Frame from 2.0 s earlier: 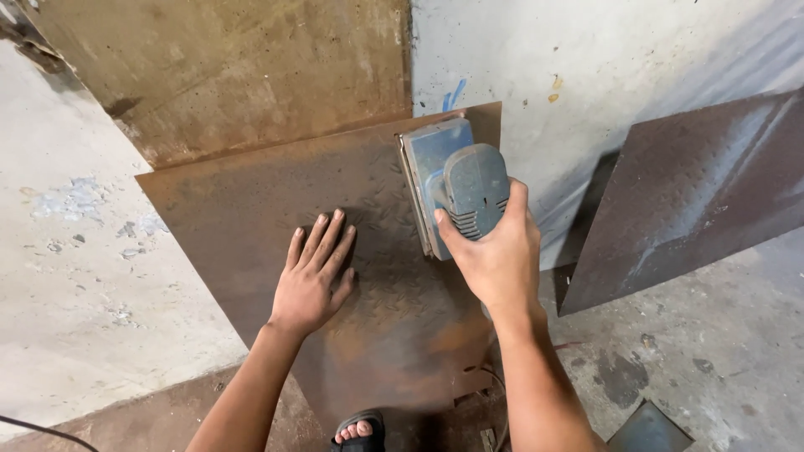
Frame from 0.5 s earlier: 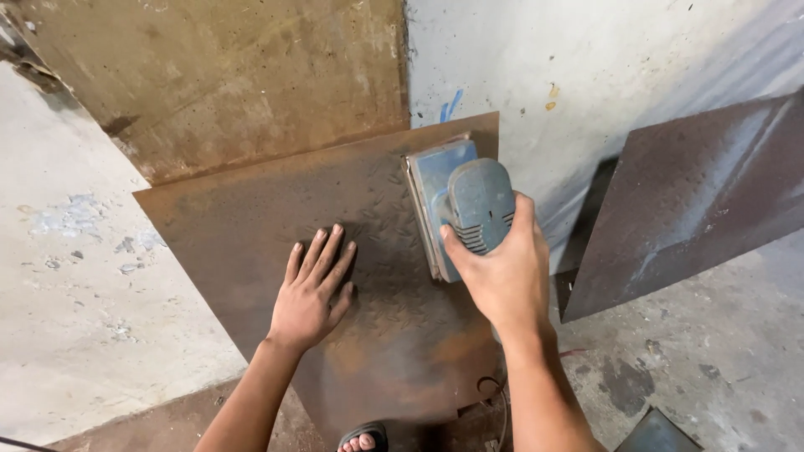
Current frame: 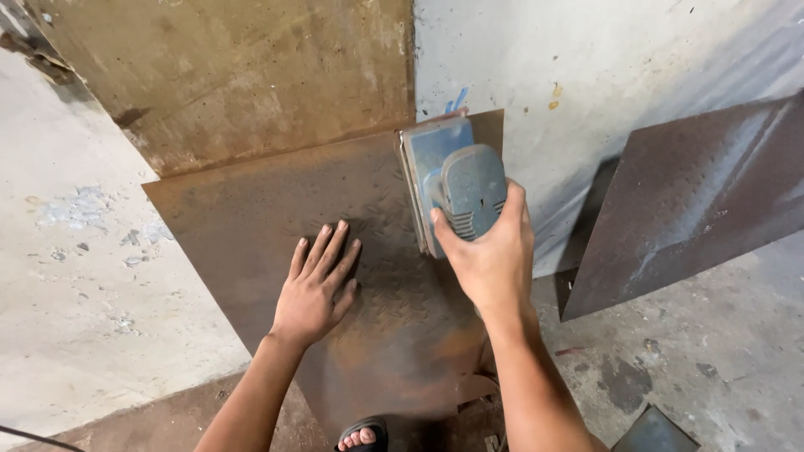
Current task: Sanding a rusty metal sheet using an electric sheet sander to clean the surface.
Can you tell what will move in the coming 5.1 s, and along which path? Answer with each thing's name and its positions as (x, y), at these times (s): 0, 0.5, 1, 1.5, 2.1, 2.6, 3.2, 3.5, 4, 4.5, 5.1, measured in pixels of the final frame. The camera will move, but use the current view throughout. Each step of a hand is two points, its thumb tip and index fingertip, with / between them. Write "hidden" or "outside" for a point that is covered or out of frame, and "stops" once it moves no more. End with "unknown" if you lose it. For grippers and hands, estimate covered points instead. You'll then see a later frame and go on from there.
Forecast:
blue-gray electric sheet sander: (454, 185) (461, 196) (478, 172) (485, 193) (481, 188) (488, 202) (484, 193) (498, 201) (501, 203) (514, 211) (495, 227)
right hand: (439, 210)/(497, 182) (446, 219)/(506, 192) (461, 196)/(524, 174) (473, 210)/(530, 189) (466, 210)/(527, 188) (473, 225)/(532, 206) (475, 222)/(534, 197) (484, 227)/(540, 207) (489, 229)/(545, 210) (506, 231)/(558, 220) (483, 253)/(536, 240)

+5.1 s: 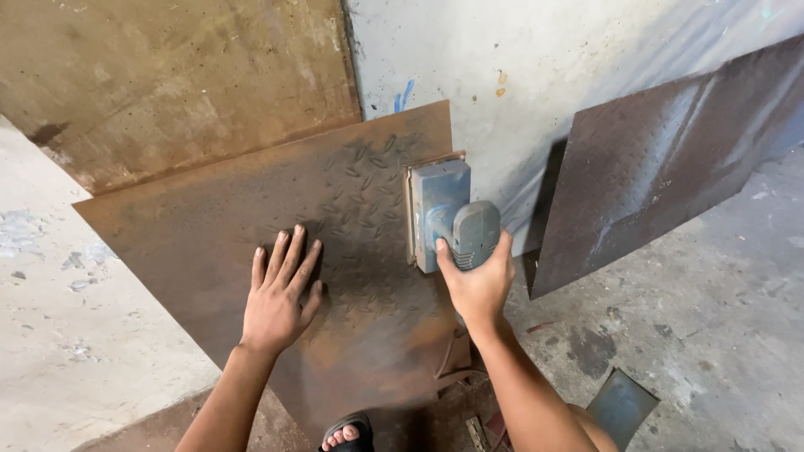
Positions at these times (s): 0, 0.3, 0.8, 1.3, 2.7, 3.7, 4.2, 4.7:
blue-gray electric sheet sander: (450, 217) (436, 233) (416, 236) (442, 224) (447, 223) (469, 194) (470, 179) (462, 192)
right hand: (440, 243)/(490, 226) (428, 262)/(477, 240) (412, 271)/(457, 239) (430, 251)/(480, 234) (437, 251)/(485, 234) (459, 206)/(506, 206) (457, 194)/(506, 189) (451, 211)/(499, 204)

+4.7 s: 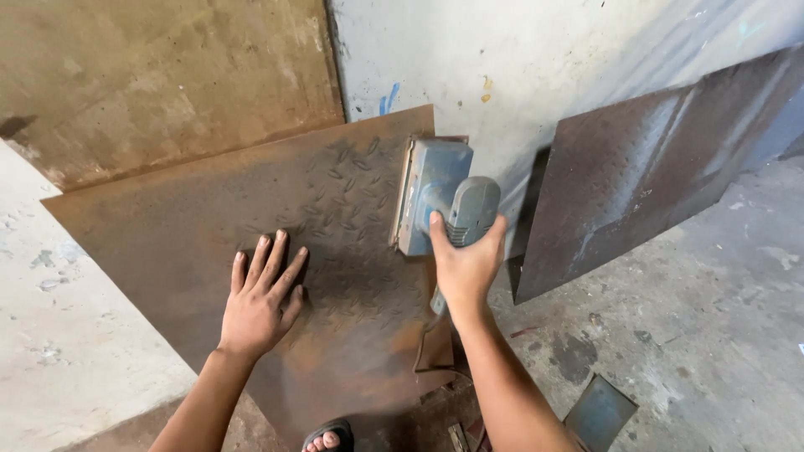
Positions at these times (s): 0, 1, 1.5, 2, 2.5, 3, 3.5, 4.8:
blue-gray electric sheet sander: (445, 198) (416, 183) (412, 192) (400, 198) (416, 175) (417, 175) (410, 186) (416, 182)
left hand: (299, 288)/(308, 251) (301, 290)/(309, 252) (298, 292)/(310, 257) (298, 292)/(310, 258) (296, 297)/(309, 265) (293, 300)/(310, 269) stops
right hand: (434, 216)/(482, 211) (407, 211)/(458, 189) (401, 217)/(452, 200) (390, 224)/(442, 203) (404, 200)/(456, 181) (403, 197)/(455, 182) (397, 212)/(450, 196) (408, 214)/(460, 188)

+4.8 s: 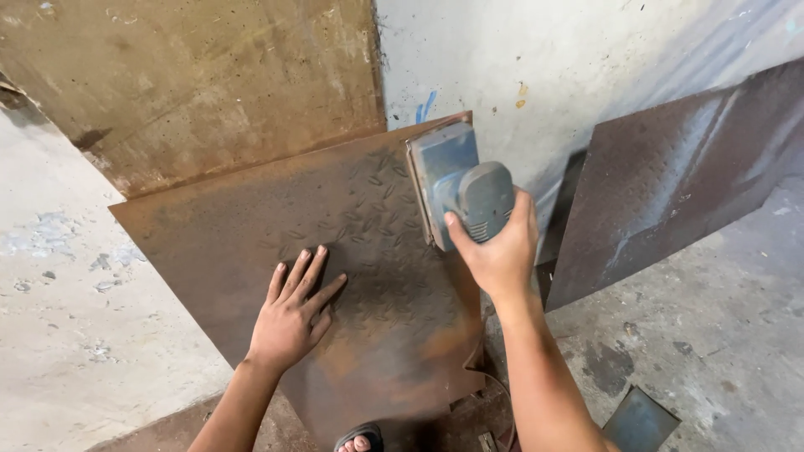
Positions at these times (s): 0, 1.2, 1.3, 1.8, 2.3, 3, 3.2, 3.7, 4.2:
blue-gray electric sheet sander: (457, 186) (476, 193) (470, 204) (487, 199) (501, 197) (488, 197) (484, 211) (492, 207) (500, 191)
right hand: (449, 218)/(502, 191) (469, 223)/(518, 197) (467, 233)/(513, 207) (483, 223)/(528, 202) (493, 215)/(540, 201) (476, 219)/(527, 204) (473, 232)/(524, 218) (484, 225)/(531, 215) (492, 207)/(541, 197)

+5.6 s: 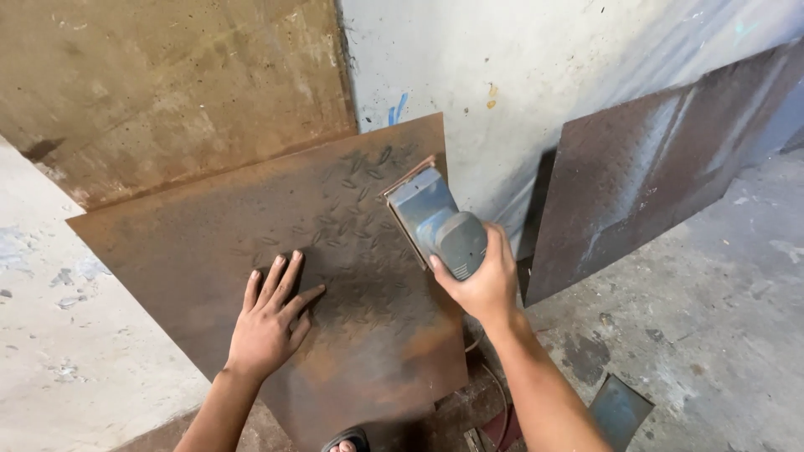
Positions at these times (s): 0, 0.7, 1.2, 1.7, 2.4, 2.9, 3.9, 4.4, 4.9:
blue-gray electric sheet sander: (435, 223) (454, 205) (447, 217) (439, 214) (449, 224) (455, 213) (454, 225) (445, 229) (463, 217)
right hand: (434, 256)/(476, 224) (452, 235)/(493, 206) (448, 248)/(492, 219) (440, 246)/(479, 213) (444, 249)/(488, 229) (452, 234)/(496, 218) (450, 246)/(498, 232) (440, 253)/(486, 237) (459, 236)/(503, 225)

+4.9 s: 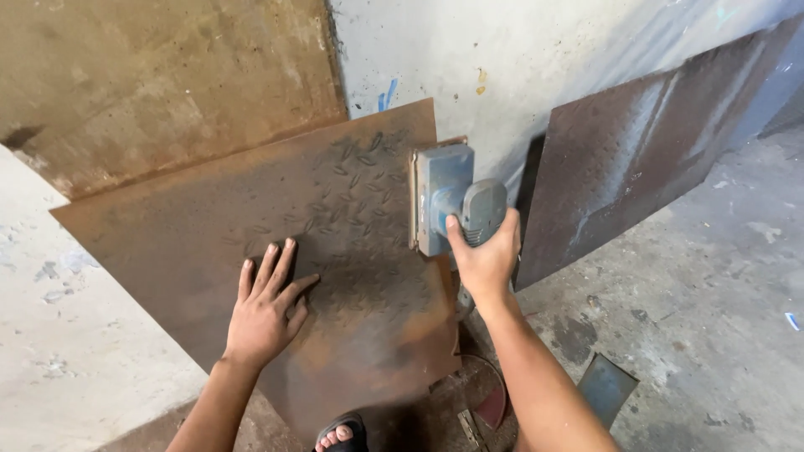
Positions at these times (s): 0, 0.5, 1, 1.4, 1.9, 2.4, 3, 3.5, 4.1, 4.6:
blue-gray electric sheet sander: (455, 201) (453, 218) (455, 225) (456, 224) (463, 225) (454, 233) stops
right hand: (451, 219)/(494, 208) (449, 240)/(492, 223) (453, 246)/(495, 227) (456, 249)/(497, 227) (462, 248)/(501, 230) (454, 258)/(494, 237) (453, 257)/(494, 239) stops

